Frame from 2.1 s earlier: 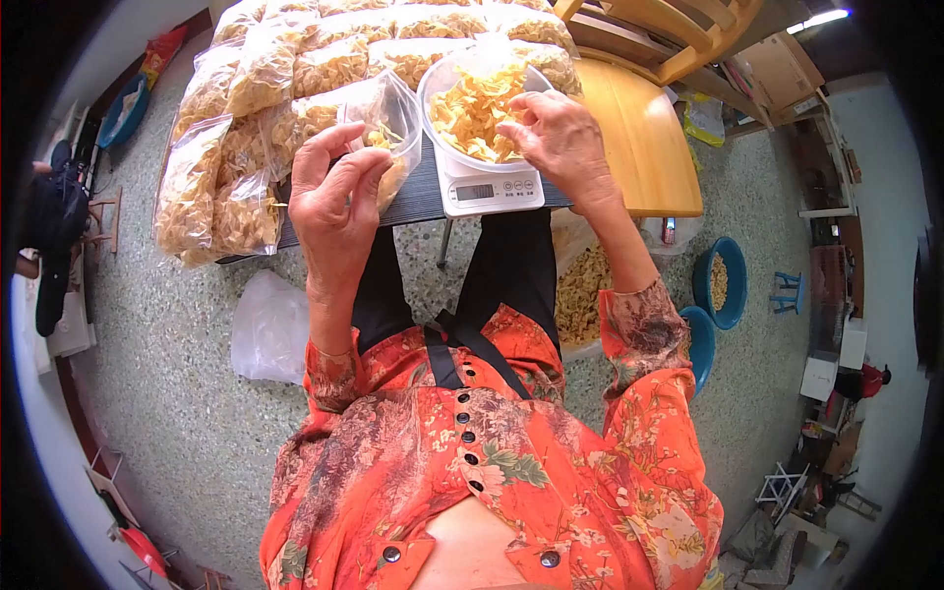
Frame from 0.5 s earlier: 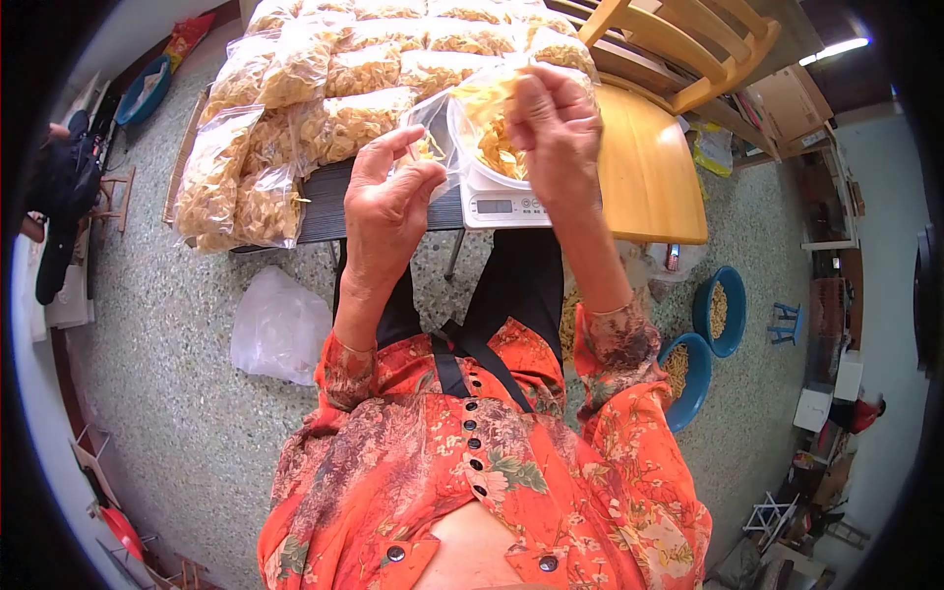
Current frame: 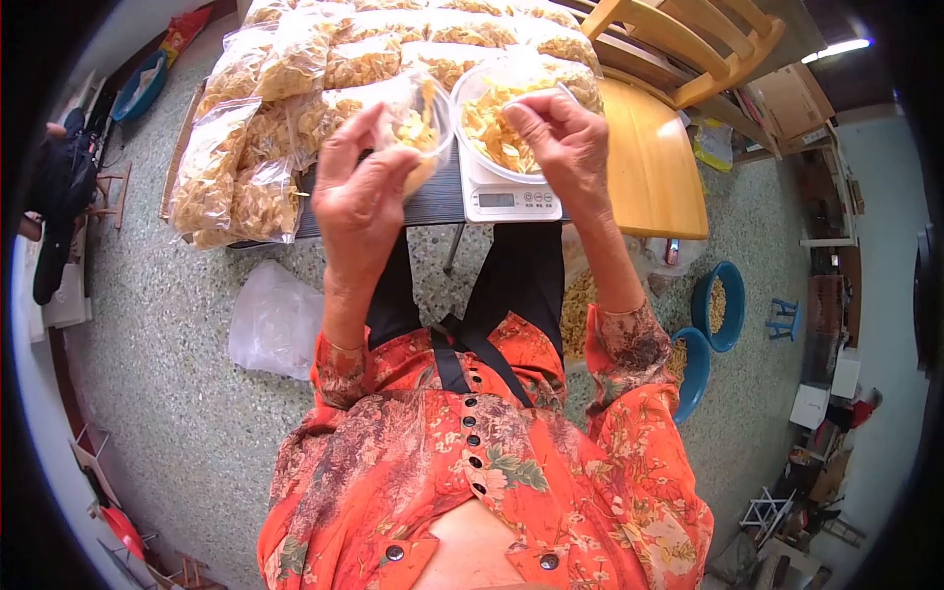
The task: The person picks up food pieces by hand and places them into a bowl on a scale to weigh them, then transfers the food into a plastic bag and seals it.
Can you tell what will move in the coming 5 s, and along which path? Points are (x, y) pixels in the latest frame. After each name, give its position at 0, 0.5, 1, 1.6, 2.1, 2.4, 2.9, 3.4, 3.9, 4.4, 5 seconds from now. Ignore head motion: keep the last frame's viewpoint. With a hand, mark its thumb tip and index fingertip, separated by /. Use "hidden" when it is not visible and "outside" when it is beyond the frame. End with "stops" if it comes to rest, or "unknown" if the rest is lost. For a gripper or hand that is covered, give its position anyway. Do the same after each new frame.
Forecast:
clear zip bag of dried food: (410, 130) (407, 137) (411, 135) (426, 135) (396, 133) (407, 132) (411, 131) (429, 138) (393, 138) (404, 135) (417, 133)
pinch of yellow dried food slices: hidden hidden (518, 143) (455, 111) hidden hidden hidden hidden hidden hidden hidden
left hand: (407, 164)/(409, 149) (403, 162)/(404, 148) (410, 165)/(411, 150) (423, 170)/(429, 155) (395, 158)/(392, 142) (403, 161)/(404, 146) (408, 162)/(408, 147) (430, 175)/(437, 161) (392, 157)/(391, 143) unknown
right hand: (507, 112)/(509, 109) (510, 146)/(519, 142) (522, 135)/(530, 132) (464, 106)/(472, 104) (516, 128)/(514, 118) (488, 135)/(490, 112) (523, 114)/(526, 110) (532, 93)/(533, 93) (537, 94)/(539, 93) (498, 126)/(499, 108) (540, 106)/(544, 100)

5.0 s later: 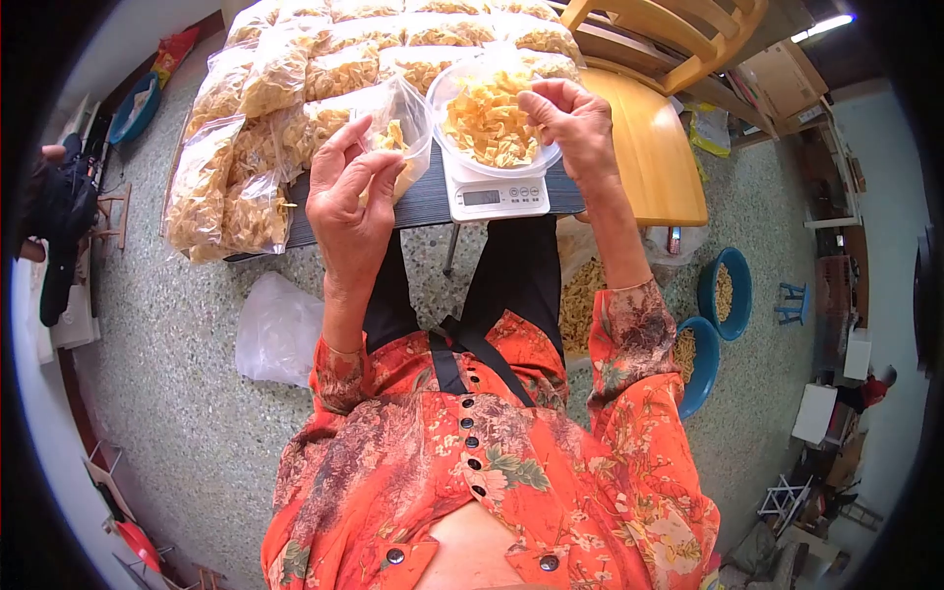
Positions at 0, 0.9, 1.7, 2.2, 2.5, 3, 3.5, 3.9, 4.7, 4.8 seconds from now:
clear zip bag of dried food: (394, 136) (371, 141) (399, 139) (413, 138) (368, 148) (382, 141) (392, 138) (411, 129) (387, 136) (387, 134)
pinch of yellow dried food slices: hidden hidden (517, 91) (425, 128) hidden hidden hidden hidden hidden hidden
pinch of yellow dried food slices: hidden hidden hidden hidden hidden hidden (533, 95) (542, 79) hidden hidden
left hand: (396, 167)/(396, 153) (375, 162)/(372, 149) (405, 169)/(405, 156) (421, 172)/(422, 161) (372, 161)/(366, 149) (385, 163)/(381, 152) (395, 160)/(391, 148) (411, 153)/(410, 138) (386, 155)/(382, 140) (387, 155)/(383, 140)
right hand: (520, 99)/(524, 92) (512, 109)/(514, 99) (519, 95)/(525, 92) (447, 108)/(450, 103) (525, 114)/(527, 98) (518, 127)/(523, 114) (543, 95)/(548, 94) (559, 67)/(556, 69) (503, 103)/(508, 97) (483, 108)/(498, 92)

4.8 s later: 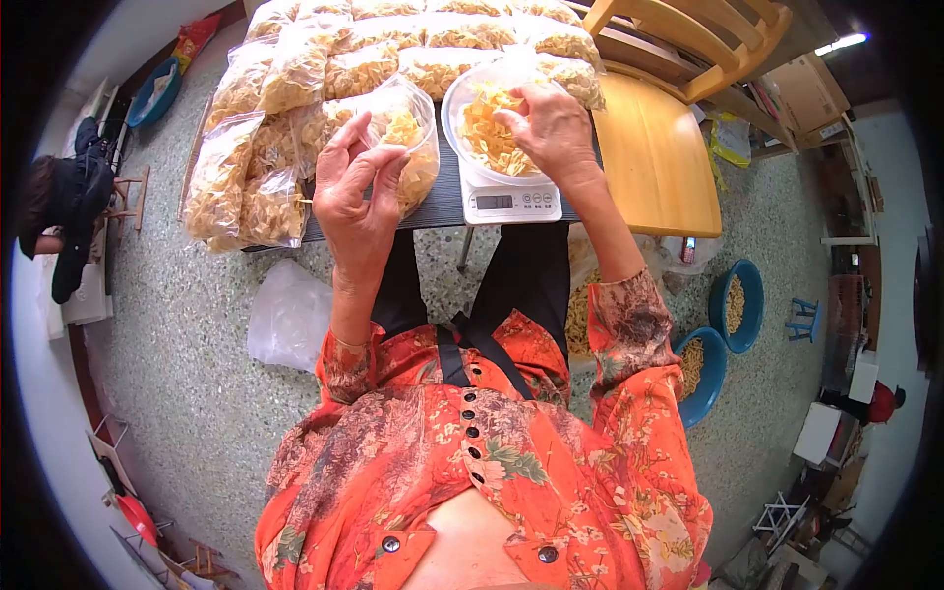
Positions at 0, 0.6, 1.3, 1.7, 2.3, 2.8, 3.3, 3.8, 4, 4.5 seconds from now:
clear zip bag of dried food: (403, 139) (414, 139) (421, 138) (419, 135) (417, 143) (413, 146) (399, 151) (404, 174) (391, 153) (370, 162)
pinch of yellow dried food slices: hidden (510, 104) (536, 95) (487, 95) (420, 132) hidden hidden hidden hidden hidden
left hand: (402, 159)/(399, 145) (416, 164)/(414, 151) (425, 168)/(424, 154) (431, 169)/(430, 155) (430, 170)/(427, 161) (410, 170)/(408, 164) (387, 175)/(373, 148) (375, 191)/(373, 179) (392, 192)/(387, 173) (384, 214)/(383, 201)
right hand: (498, 113)/(514, 97) (521, 106)/(529, 102) (550, 84)/(551, 85) (501, 87)/(515, 88) (438, 137)/(438, 132) (434, 118)/(448, 130) (418, 109)/(425, 120) (417, 121)/(424, 130) (414, 122)/(418, 133) (415, 217)/(386, 178)

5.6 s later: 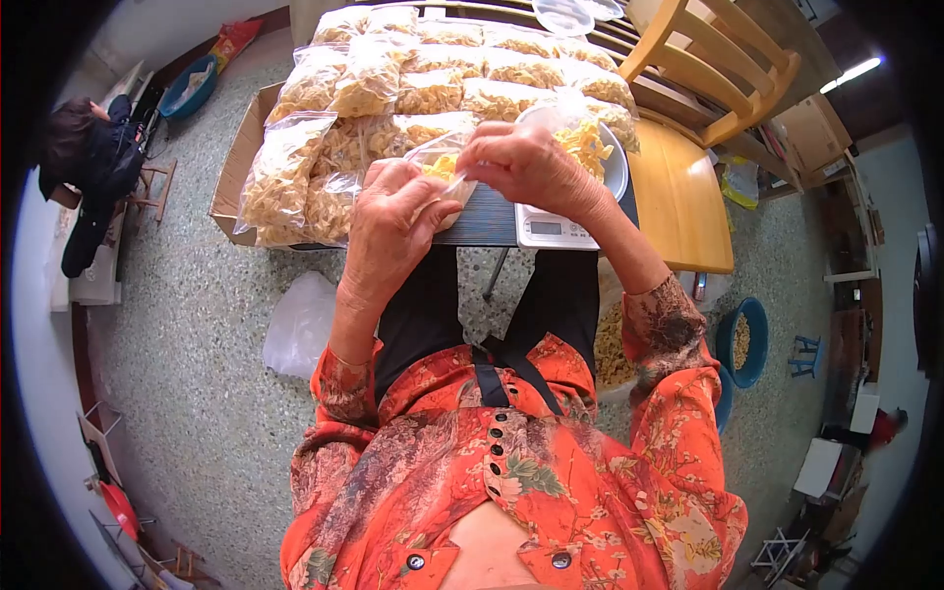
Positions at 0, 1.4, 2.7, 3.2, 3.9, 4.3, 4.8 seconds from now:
clear zip bag of dried food: (440, 174) (481, 163) (463, 169) (471, 169) (479, 167) (481, 166) (498, 164)
left hand: (452, 206)/(440, 197) (489, 176)/(485, 165) (470, 187)/(473, 174) (473, 190)/(477, 179) (481, 193)/(489, 181) (483, 194)/(490, 182) (508, 200)/(513, 187)
right hand: (467, 177)/(468, 172) (542, 146)/(538, 133) (600, 121)/(598, 110) (581, 143)/(567, 134) (566, 159)/(573, 144) (586, 137)/(591, 137) (612, 116)/(608, 116)

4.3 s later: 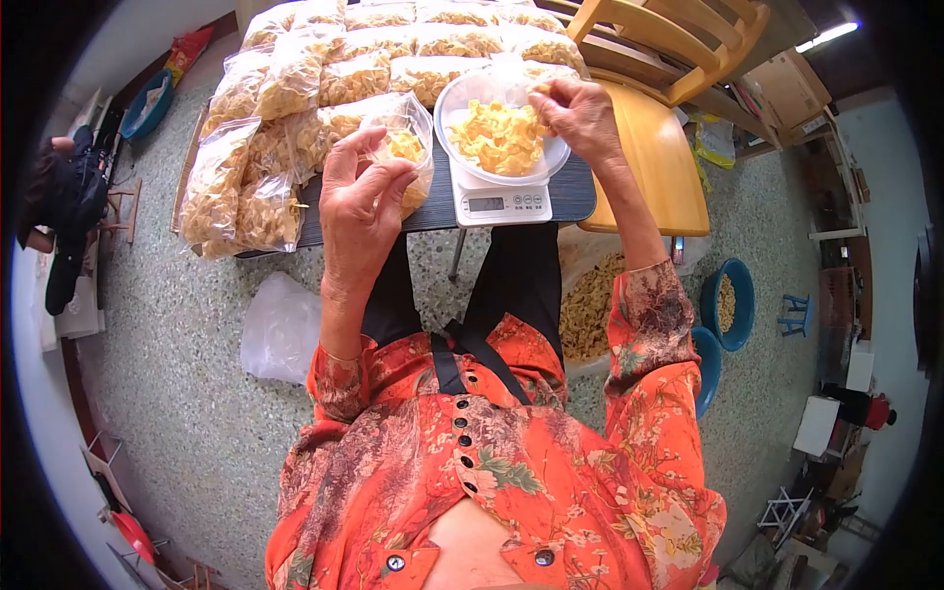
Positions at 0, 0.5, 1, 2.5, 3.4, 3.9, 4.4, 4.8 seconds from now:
clear zip bag of dried food: (400, 147) (419, 142) (400, 150) (398, 147) (387, 154) (375, 149) (386, 161) (391, 152)
pinch of yellow dried food slices: (534, 100) (529, 89) (400, 132) hidden hidden hidden hidden hidden
pinch of yellow dried food slices: hidden hidden hidden (520, 103) (391, 140) hidden hidden hidden
left hand: (406, 177)/(410, 163) (435, 180)/(438, 165) (416, 181)/(420, 164) (407, 174)/(409, 160) (407, 183)/(408, 168) (388, 179)/(387, 163) (391, 185)/(390, 175) (395, 181)/(396, 171)
right hand: (527, 101)/(533, 101) (549, 74)/(545, 75) (414, 136)/(416, 122) (528, 91)/(530, 91) (400, 131)/(405, 115) (383, 167)/(380, 153) (496, 147)/(504, 128) (506, 126)/(512, 121)

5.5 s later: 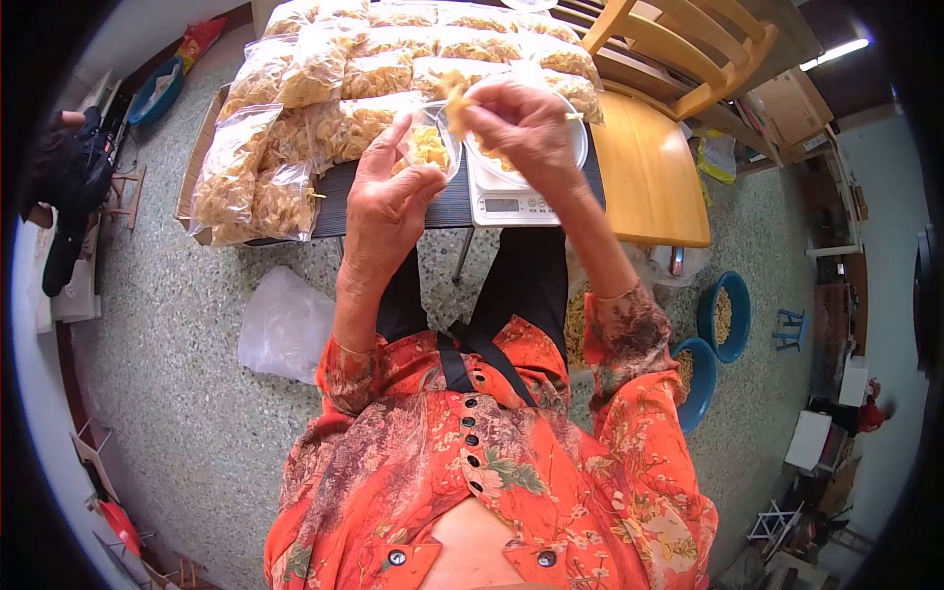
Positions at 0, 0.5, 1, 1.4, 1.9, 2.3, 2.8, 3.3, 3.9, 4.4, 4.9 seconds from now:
clear zip bag of dried food: (426, 147) (409, 153) (408, 155) (414, 151) (418, 149) (421, 146) (412, 154) (415, 149) (419, 149) (427, 143) (433, 147)
pinch of yellow dried food slices: (457, 112) (411, 143) hidden hidden hidden hidden hidden hidden hidden hidden hidden
pinch of yellow dried food slices: hidden hidden hidden hidden (516, 118) (529, 96) (411, 148) hidden hidden hidden hidden
pinch of yellow dried food slices: hidden hidden hidden hidden hidden hidden hidden hidden hidden (541, 112) (439, 130)
left hand: (437, 184)/(439, 171) (417, 185)/(418, 171) (412, 180)/(413, 168) (418, 180)/(418, 171) (424, 178)/(424, 170) (429, 182)/(431, 171) (428, 192)/(431, 178) (418, 182)/(420, 172) (420, 180)/(425, 173) (431, 179)/(433, 170) (442, 186)/(444, 177)
right hand: (466, 112)/(464, 109) (439, 143)/(426, 137) (454, 143)/(430, 139) (496, 132)/(490, 112) (520, 119)/(522, 108) (531, 97)/(527, 94) (417, 147)/(413, 135) (452, 161)/(422, 150) (534, 169)/(528, 151) (544, 110)/(542, 108) (445, 131)/(448, 106)

